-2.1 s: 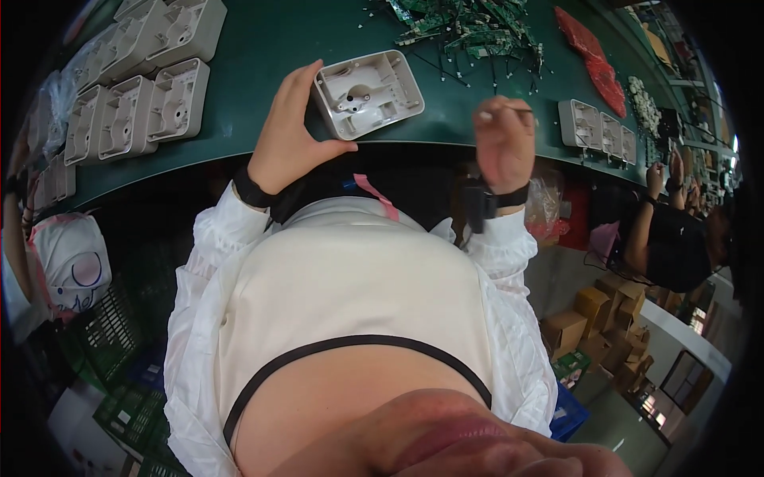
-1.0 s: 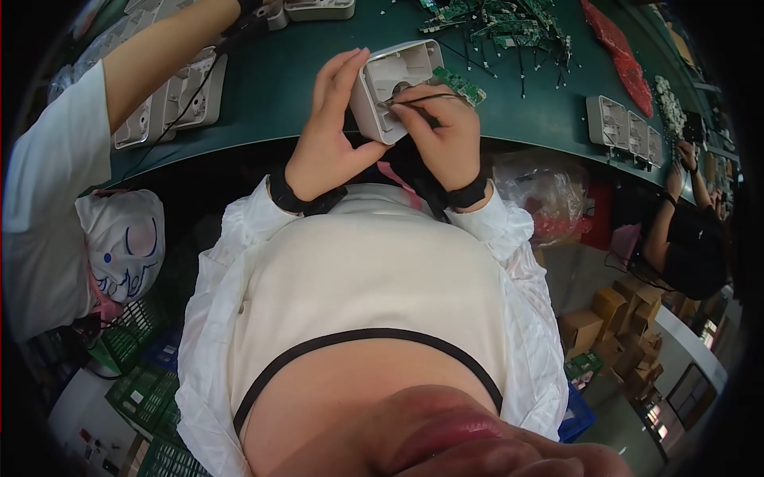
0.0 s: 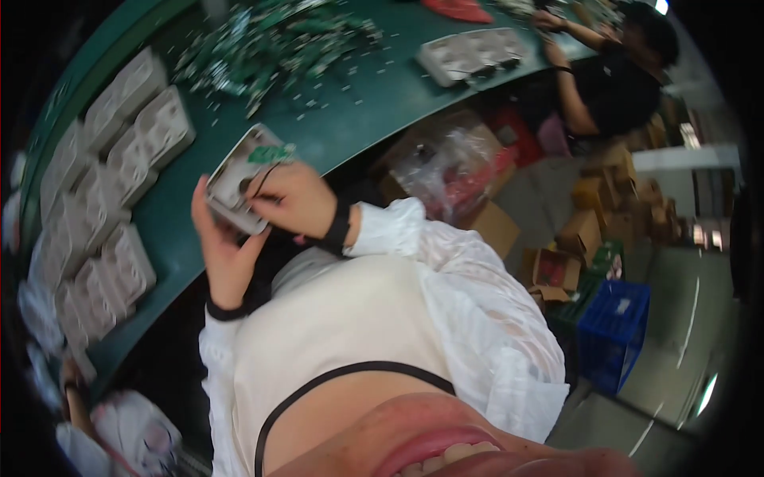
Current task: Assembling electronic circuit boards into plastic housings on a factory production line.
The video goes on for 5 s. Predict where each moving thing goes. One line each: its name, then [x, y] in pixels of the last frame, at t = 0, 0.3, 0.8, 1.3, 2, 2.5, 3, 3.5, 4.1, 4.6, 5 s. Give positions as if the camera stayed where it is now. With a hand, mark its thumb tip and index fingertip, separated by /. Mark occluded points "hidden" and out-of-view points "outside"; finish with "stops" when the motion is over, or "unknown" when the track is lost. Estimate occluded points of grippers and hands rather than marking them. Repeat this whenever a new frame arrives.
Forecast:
white plastic housing: [245, 179] [251, 180] [253, 178] [251, 175] [250, 180] [251, 177] [252, 169] [255, 164] [258, 167] [260, 155] [333, 120]
green circuit board with black wire: [271, 154] [283, 155] [284, 148] [286, 137] [274, 136] [260, 128] [264, 130] [284, 179] [276, 203] [278, 199] [342, 170]
left hand: [268, 228]/[212, 176] [266, 229]/[210, 175] [272, 226]/[211, 177] [276, 222]/[211, 168] [275, 221]/[215, 168] [277, 221]/[216, 176] [268, 217]/[212, 164] [273, 209]/[223, 150] [275, 211]/[223, 157] [273, 208]/[221, 155] [323, 179]/[286, 106]
right hand: [257, 204]/[254, 197] [262, 206]/[258, 201] [259, 202]/[255, 195] [261, 193]/[258, 184] [267, 187]/[265, 181] [291, 158]/[276, 145] [281, 131]/[268, 110] [305, 189]/[292, 174] [306, 204]/[293, 196] [294, 194]/[284, 187] [357, 171]/[344, 166]

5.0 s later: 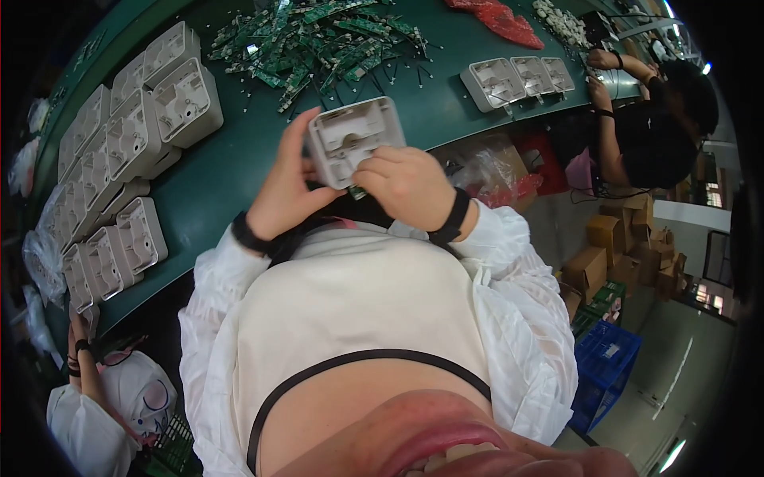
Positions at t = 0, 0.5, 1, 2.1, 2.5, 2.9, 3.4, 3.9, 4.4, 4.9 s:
white plastic housing: [356, 140] [445, 103] [455, 91] [464, 83] stops
white plastic housing: hidden hidden [131, 133] [246, 177] [249, 178] [262, 173] [258, 177] stops
green circuit board with black wire: [357, 191] hidden hidden [473, 114] stops
green circuit board with black wire: hidden hidden hidden [309, 114] [331, 93] [307, 107] [280, 147] [267, 145] [277, 174] [277, 214]
left hand: [339, 188]/[312, 110] [392, 148]/[376, 88] [161, 139]/[135, 133] [254, 227]/[252, 216] [260, 218]/[217, 179] [284, 216]/[230, 161] [284, 219]/[231, 161] [277, 221]/[231, 161] [272, 223]/[230, 160] [268, 221]/[225, 164]
right hand: [373, 188]/[360, 181] [472, 136]/[457, 130] [485, 121]/[468, 113] [362, 96]/[346, 102] [359, 108]/[349, 101] [304, 153]/[297, 146] [293, 176]/[287, 172] [295, 164]/[286, 160] [300, 164]/[287, 163] [302, 216]/[293, 211]

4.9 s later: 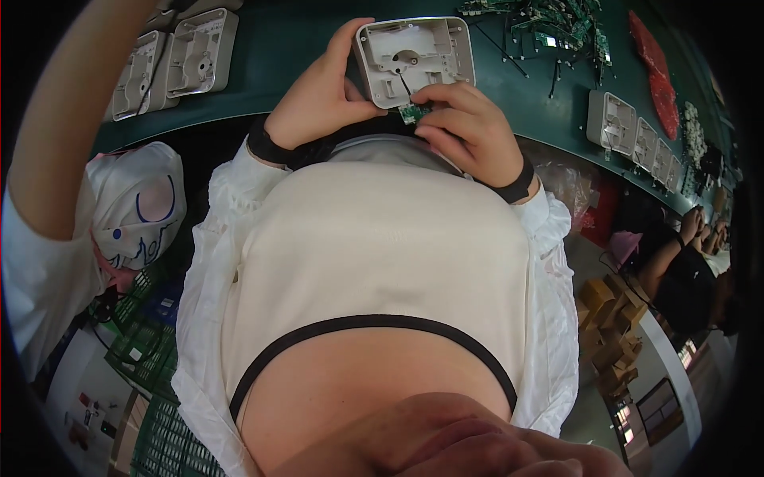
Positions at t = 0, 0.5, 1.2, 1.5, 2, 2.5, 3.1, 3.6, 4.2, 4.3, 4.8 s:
white plastic housing: [414, 60] [412, 65] [560, 121] [558, 111] [569, 106] [584, 109] stops
white plastic housing: [201, 52] [201, 52] [201, 52] [201, 52] [201, 52] [201, 52] [201, 52] [200, 54] [325, 50] [374, 52] [415, 54]
green circuit board with black wire: [412, 112] [408, 124] [542, 155] [544, 148] [558, 143] [575, 146] [584, 149] stops
green circuit board with black wire: hidden hidden hidden hidden hidden outside [460, 29] [510, 36] [562, 62] [560, 62] [560, 70]
left hand: [384, 109]/[373, 23] [373, 117]/[363, 31] [510, 63]/[527, 54] [527, 53]/[525, 45] [526, 22]/[520, 16] [484, 21]/[481, 13] [441, 63]/[437, 53] [240, 71]/[220, 65] [306, 101]/[296, 92] [339, 100]/[333, 89] [378, 93]/[374, 42]
right hand: [430, 129]/[429, 120] [411, 113]/[417, 103] [544, 155]/[552, 152] [546, 147]/[554, 146] [558, 140]/[567, 141] [575, 142]/[581, 131] [440, 75]/[437, 68] [531, 61]/[524, 53] [569, 88]/[570, 81] [554, 84]/[557, 75] [502, 76]/[503, 62]

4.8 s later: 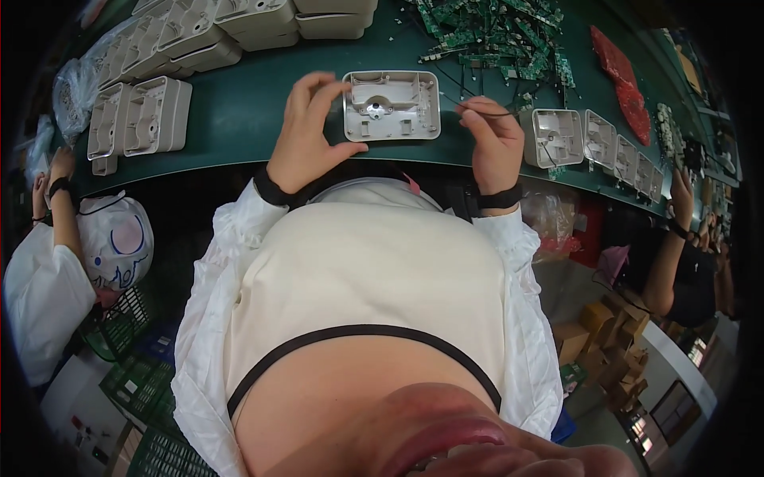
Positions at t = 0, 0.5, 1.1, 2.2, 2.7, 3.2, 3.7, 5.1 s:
white plastic housing: [390, 105] [399, 106] [401, 109] [403, 108] [400, 107] [394, 106] [405, 107] [520, 137]
green circuit board with black wire: [521, 103] [450, 84] [429, 85] [434, 116] [399, 149] [391, 154] [390, 155] [503, 175]
left hand: [359, 143]/[354, 96] [382, 153]/[367, 71] [387, 155]/[372, 75] [379, 152]/[374, 68] [377, 152]/[368, 71] [379, 150]/[361, 70] [377, 155]/[352, 76] [387, 37]/[393, 32]
right hand: [468, 117]/[469, 103] [412, 124]/[411, 115] [399, 128]/[400, 118] [440, 127]/[439, 104] [419, 156]/[399, 140] [407, 156]/[402, 148] [398, 160]/[393, 148] [505, 179]/[500, 170]

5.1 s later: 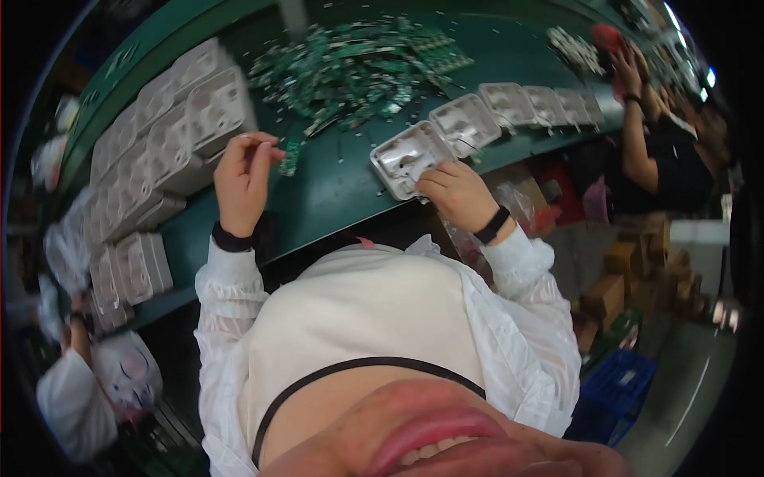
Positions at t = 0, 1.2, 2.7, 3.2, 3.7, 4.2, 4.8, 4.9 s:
white plastic housing: [142, 265] [137, 267] [290, 190] [289, 192] stops
green circuit board with black wire: [289, 157] [321, 142] [352, 119] [317, 151] [311, 154] [312, 167] [306, 209] [305, 219]
left hand: [266, 146]/[269, 139] [160, 279]/[150, 281] [292, 234]/[244, 184] [302, 234]/[254, 185] [298, 233]/[253, 183] [292, 234]/[251, 183] stops
right hand: [429, 199]/[420, 194] [355, 129]/[336, 129] [337, 154]/[333, 146] [308, 194]/[306, 187] [301, 203]/[297, 200] [316, 180]/[305, 161] [311, 216]/[301, 204] [310, 225]/[301, 211]

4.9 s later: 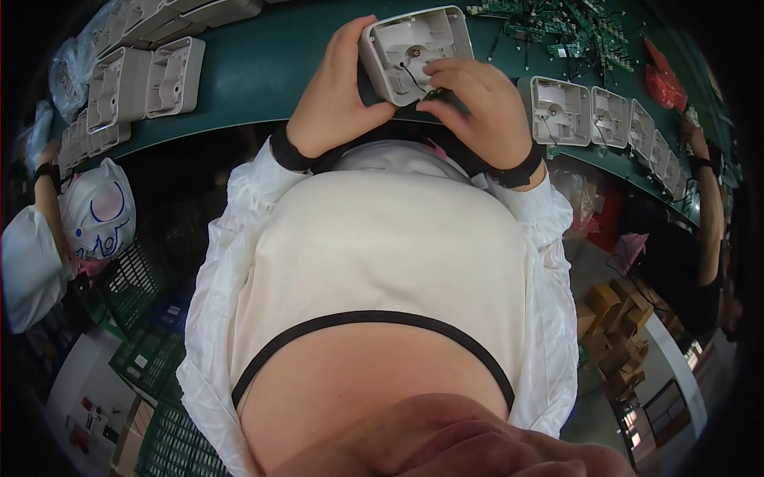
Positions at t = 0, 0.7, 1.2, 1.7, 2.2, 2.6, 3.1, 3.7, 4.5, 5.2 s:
white plastic housing: [610, 117] [610, 117] [610, 117] [610, 117] [610, 117] [611, 118] [626, 130] [626, 131] hidden hidden
white plastic housing: [417, 54] [415, 62] [417, 59] [475, 91] [488, 87] [483, 85] [509, 98] [533, 100] stops
white plastic housing: [174, 78] [174, 78] [174, 78] [174, 78] [174, 78] [174, 78] [174, 78] [174, 78] [179, 81] [370, 59]
green circuit board with black wire: [432, 94] [423, 112] [425, 104] [454, 140] [478, 128] [475, 128] [498, 139] [522, 141] stops
left hand: [388, 96]/[376, 19] [398, 115]/[375, 31] [386, 107]/[370, 25] [421, 124]/[423, 40] [431, 126]/[430, 36] [431, 114]/[430, 37] [456, 123]/[453, 49] [492, 126]/[490, 53] [201, 106]/[190, 105] [362, 119]/[360, 106]
right hand: [430, 104]/[437, 84] [430, 122]/[435, 109] [413, 108]/[419, 93] [447, 131]/[453, 125] [558, 125]/[571, 114] [579, 116]/[583, 118] [596, 129]/[599, 132] [606, 132]/[611, 133] [582, 83]/[583, 66] unknown

